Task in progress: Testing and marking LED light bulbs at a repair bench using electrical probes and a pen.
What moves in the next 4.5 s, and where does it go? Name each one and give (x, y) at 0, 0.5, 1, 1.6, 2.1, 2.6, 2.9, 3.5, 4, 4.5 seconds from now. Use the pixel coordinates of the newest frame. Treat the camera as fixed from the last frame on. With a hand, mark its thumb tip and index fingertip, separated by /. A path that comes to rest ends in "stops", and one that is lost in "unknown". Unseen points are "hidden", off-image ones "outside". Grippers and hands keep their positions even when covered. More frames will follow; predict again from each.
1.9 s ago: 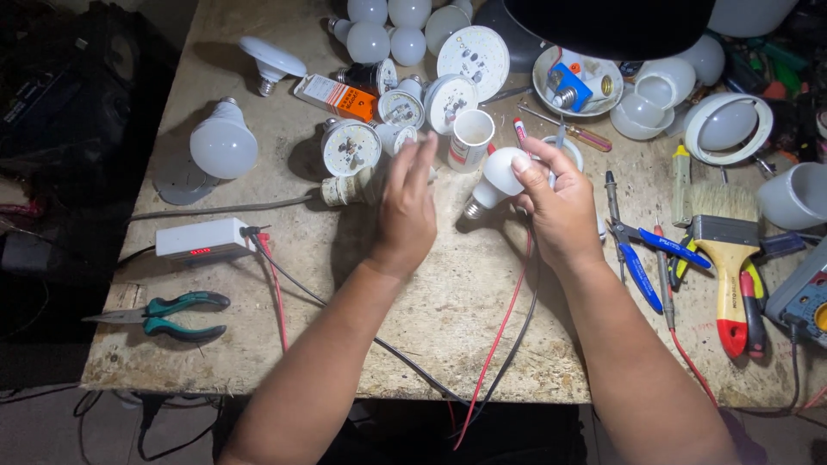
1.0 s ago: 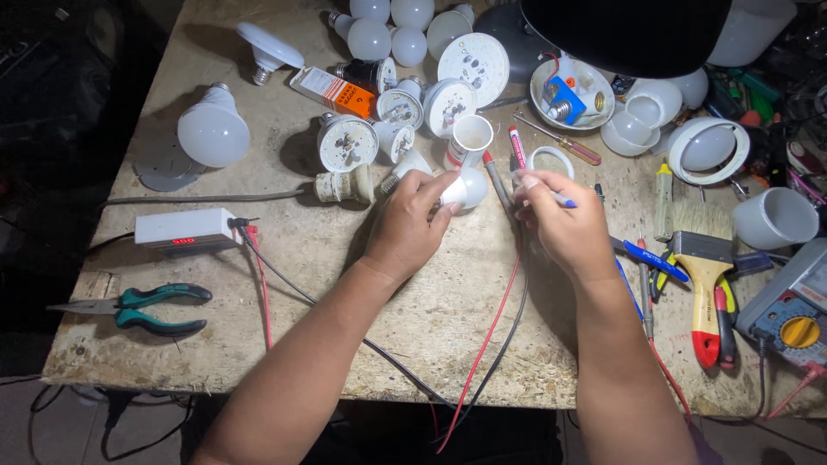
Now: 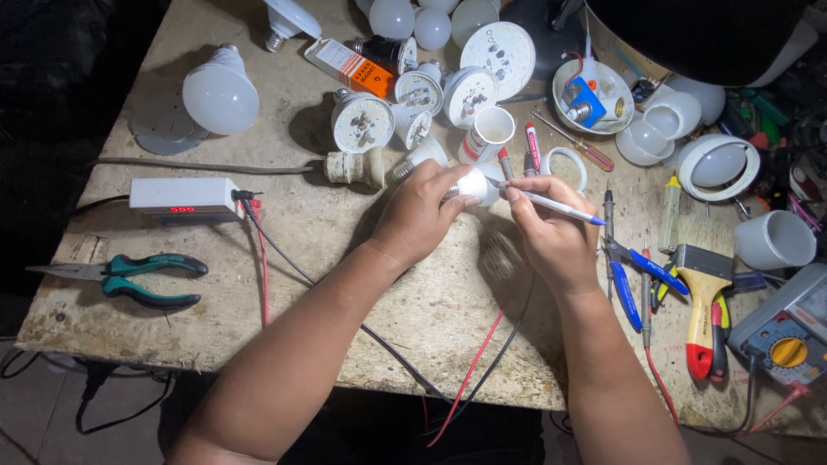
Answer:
white and blue pen: (550, 204) (556, 210) (543, 208) (541, 209) (547, 211) (541, 214) (542, 215) (537, 226) (545, 214) (531, 226)
left hand: (473, 198)/(470, 165) (472, 183)/(458, 163) (476, 179)/(459, 166) (476, 181)/(457, 164) (475, 185)/(467, 162) (473, 181)/(464, 161) (475, 178)/(466, 158) (475, 177)/(465, 158) stops
right hand: (514, 189)/(515, 181) (515, 194)/(517, 192) (511, 188)/(510, 190) (505, 190)/(504, 188) (511, 195)/(511, 186) (508, 192)/(510, 189) (510, 196)/(511, 193) (508, 202)/(508, 202) (512, 197)/(514, 199) (498, 199)/(504, 201)

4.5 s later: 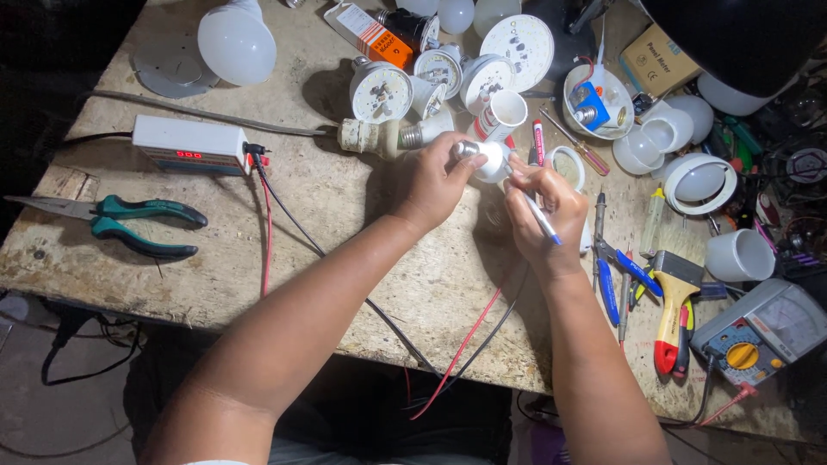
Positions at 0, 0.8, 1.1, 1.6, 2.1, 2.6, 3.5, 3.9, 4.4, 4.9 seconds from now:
white and blue pen: (536, 213) (536, 211) (536, 200) (550, 201) (548, 207) (537, 215) (527, 210) (549, 206) stops

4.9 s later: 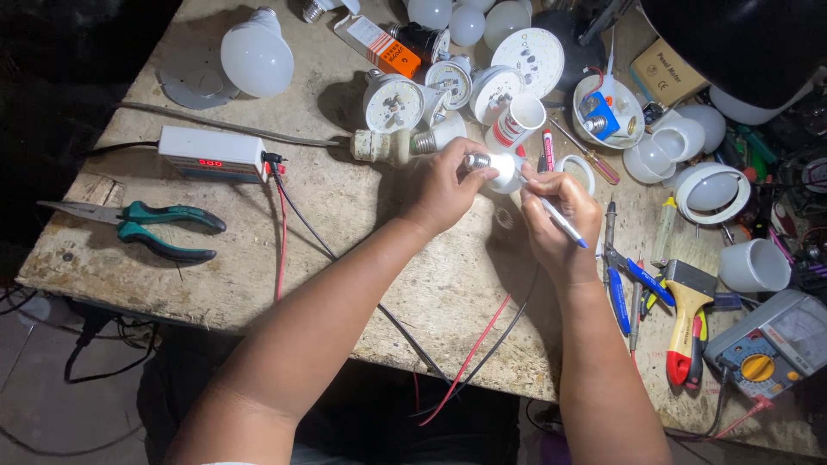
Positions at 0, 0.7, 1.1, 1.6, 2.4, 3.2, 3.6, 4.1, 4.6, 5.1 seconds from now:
left hand: (494, 168)/(482, 151) (498, 163)/(486, 140) (495, 168)/(488, 145) (493, 165)/(482, 142) (501, 182)/(499, 158) (499, 184)/(498, 162) (498, 183)/(493, 155) (498, 185)/(498, 161) (499, 185)/(497, 160) (492, 177)/(495, 151)

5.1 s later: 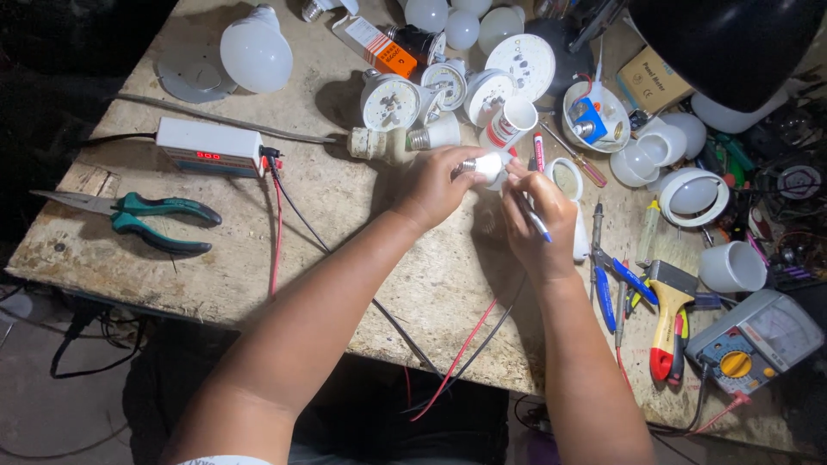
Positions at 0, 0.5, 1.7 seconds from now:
right hand: (506, 184)/(512, 190) (517, 193)/(524, 199) (522, 186)/(524, 178)

